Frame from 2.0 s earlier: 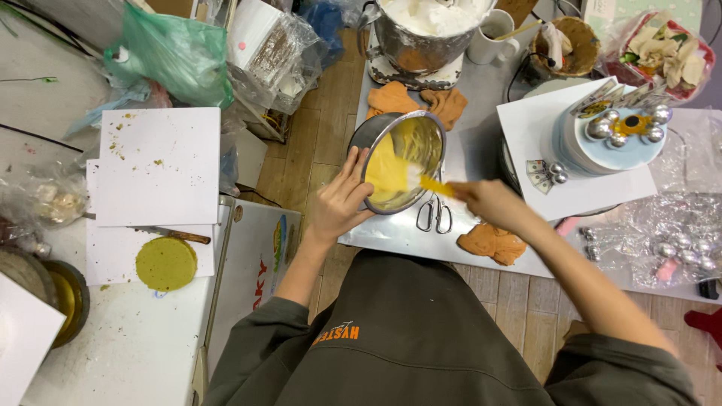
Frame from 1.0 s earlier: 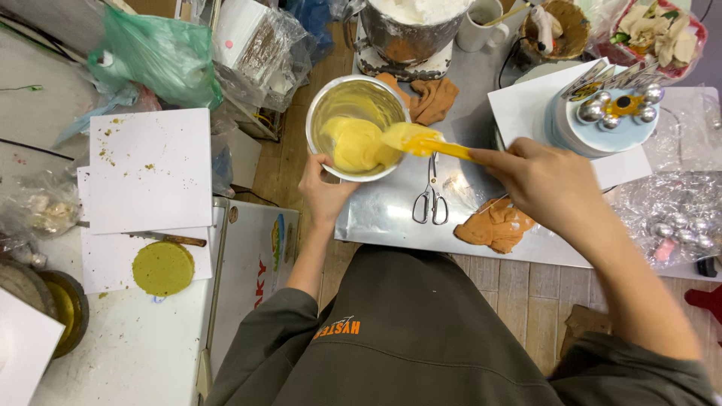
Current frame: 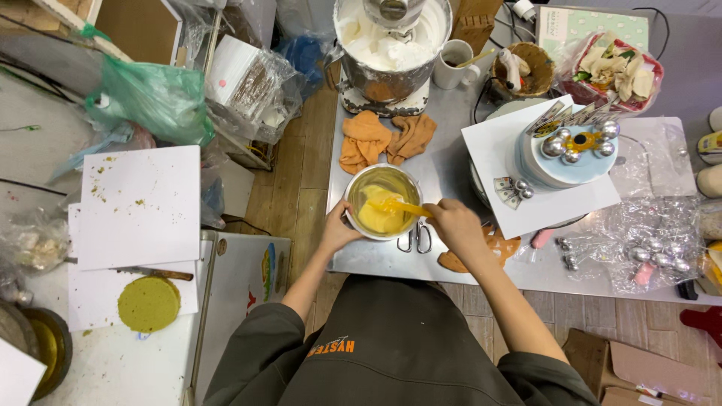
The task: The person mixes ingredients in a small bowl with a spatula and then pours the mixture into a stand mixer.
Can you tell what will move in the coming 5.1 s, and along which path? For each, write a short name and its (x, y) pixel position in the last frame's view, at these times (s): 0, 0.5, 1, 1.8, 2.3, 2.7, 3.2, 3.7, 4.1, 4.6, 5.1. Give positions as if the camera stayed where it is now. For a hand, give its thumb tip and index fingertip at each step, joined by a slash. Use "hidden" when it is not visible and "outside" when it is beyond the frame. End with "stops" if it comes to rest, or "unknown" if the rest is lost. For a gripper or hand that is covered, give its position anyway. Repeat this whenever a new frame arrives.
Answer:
small stainless steel bowl: (382, 202) (396, 193) (396, 193) (396, 193) (396, 193) (396, 193) (385, 193) (376, 198) (313, 50) outside outside
yellow spatula: (404, 208) (415, 215) (415, 215) (415, 215) (415, 215) (415, 215) (402, 207) (394, 213) (321, 109) (314, 53) (349, 42)
left hand: (371, 230)/(354, 212) (346, 154)/(325, 116) unknown
right hand: (427, 221)/(426, 210) (438, 163)/(436, 140) outside outside outside (471, 105)/(479, 83) (412, 236)/(414, 205) (432, 214)/(422, 208) (355, 126)/(347, 115) (333, 80)/(328, 65) (368, 81)/(367, 64)

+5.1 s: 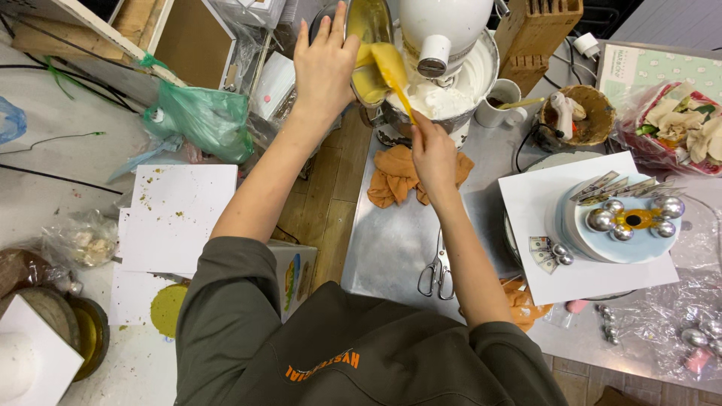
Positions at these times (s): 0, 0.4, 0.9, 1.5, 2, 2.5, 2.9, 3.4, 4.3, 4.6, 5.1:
small stainless steel bowl: (359, 51) (362, 49) (370, 48) (363, 50) (340, 73) (342, 113) (354, 163) (355, 190) (376, 180) (387, 177) (328, 155)
yellow spatula: (399, 90) (414, 91) (386, 102) (395, 99) (405, 105) (418, 116) (423, 128) (487, 138) (425, 168) (405, 221) (422, 156)
left hand: (353, 75)/(348, 47) (351, 70)/(355, 51) (356, 65)/(362, 49) (357, 51)/(353, 42) (343, 117)/(317, 76) (341, 155)/(317, 123) (352, 197)/(326, 172) (353, 221)/(328, 198) (360, 210)/(357, 196) (364, 194)/(357, 200) (335, 191)/(308, 182)
right hand: (414, 128)/(414, 111) (429, 128)/(429, 112) (397, 111)/(390, 105) (404, 133)/(406, 117) (420, 141)/(421, 126) (432, 150)/(431, 135) (442, 165)/(440, 148) (504, 172)/(500, 164) (478, 199)/(453, 170) (432, 240)/(423, 213) (448, 195)/(443, 168)

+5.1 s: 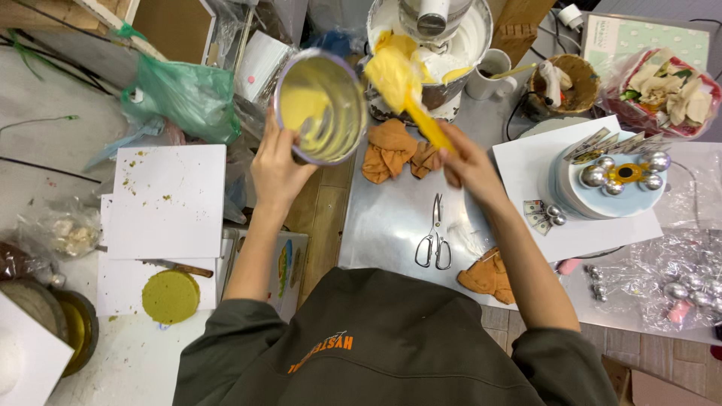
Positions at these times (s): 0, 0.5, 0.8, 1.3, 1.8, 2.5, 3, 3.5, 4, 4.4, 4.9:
small stainless steel bowl: (319, 107) (313, 132) (340, 136) (368, 154) (363, 132) (364, 121) (358, 109) (335, 88) (310, 114) (332, 121) (332, 113)
yellow spatula: (415, 109) (440, 110) (430, 145) (383, 139) (369, 152) (387, 141) (396, 130) (354, 136) (422, 97) (427, 118) (417, 145)
left hand: (327, 152)/(300, 141) (312, 169)/(289, 161) (328, 172)/(308, 159) (347, 181)/(333, 165) (335, 175)/(321, 157) (336, 162)/(323, 153) (334, 147)/(325, 158) (328, 146)/(309, 140) (312, 154)/(288, 149) (315, 164)/(294, 152) (318, 160)/(292, 149)
right hand: (440, 154)/(436, 127) (466, 155)/(457, 126) (474, 176)/(468, 140) (429, 162)/(400, 142) (414, 178)/(385, 153) (425, 168)/(407, 142) (429, 152)/(417, 134) (394, 162)/(377, 157) (442, 135)/(438, 117) (487, 144)/(469, 123) (475, 164)/(461, 145)

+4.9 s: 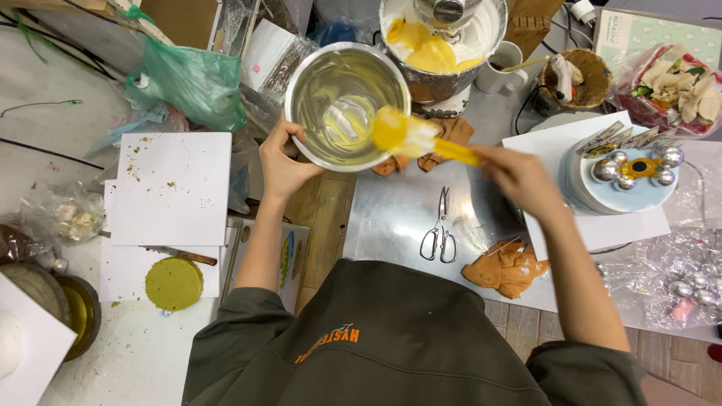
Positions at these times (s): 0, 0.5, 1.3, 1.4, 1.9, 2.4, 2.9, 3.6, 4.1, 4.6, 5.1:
small stainless steel bowl: (347, 107) (333, 100) (385, 141) (388, 139) (379, 133) (372, 134) (351, 112) (383, 132) (391, 145) (394, 137) (348, 122)
yellow spatula: (431, 143) (459, 106) (433, 152) (427, 164) (436, 129) (426, 143) (429, 134) (444, 137) (433, 140) (404, 189) (483, 73)
left hand: (331, 155)/(306, 142) (328, 146)/(299, 135) (364, 166)/(362, 164) (367, 164)/(363, 163) (361, 159)/(358, 154) (359, 161)/(352, 158) (342, 153)/(329, 149) (365, 166)/(348, 152) (372, 173)/(367, 161) (369, 163)/(369, 164) (351, 164)/(327, 161)
right hand: (489, 164)/(476, 145) (489, 151)/(479, 128) (483, 178)/(464, 154) (470, 187)/(455, 167) (490, 156)/(472, 133) (476, 165)/(456, 143) (465, 165)/(453, 157) (493, 170)/(478, 139) (478, 170)/(455, 140) (432, 206)/(418, 193) (504, 129)/(503, 98)

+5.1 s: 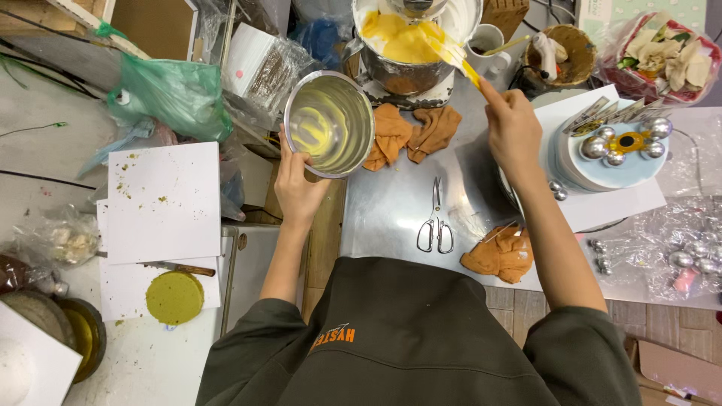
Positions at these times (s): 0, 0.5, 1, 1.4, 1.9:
small stainless steel bowl: (328, 124) (355, 137) (393, 159) (392, 152) (359, 121)
yellow spatula: (458, 61) (471, 134) (430, 146) (402, 196) (408, 142)
left hand: (336, 166)/(311, 164) (347, 175)/(324, 166) (381, 185)/(373, 169) (374, 175)/(373, 180) (361, 167)/(340, 169)
right hand: (485, 115)/(481, 84) (505, 174)/(499, 148) (479, 169)/(456, 145) (421, 209)/(415, 198) (427, 181)/(406, 173)

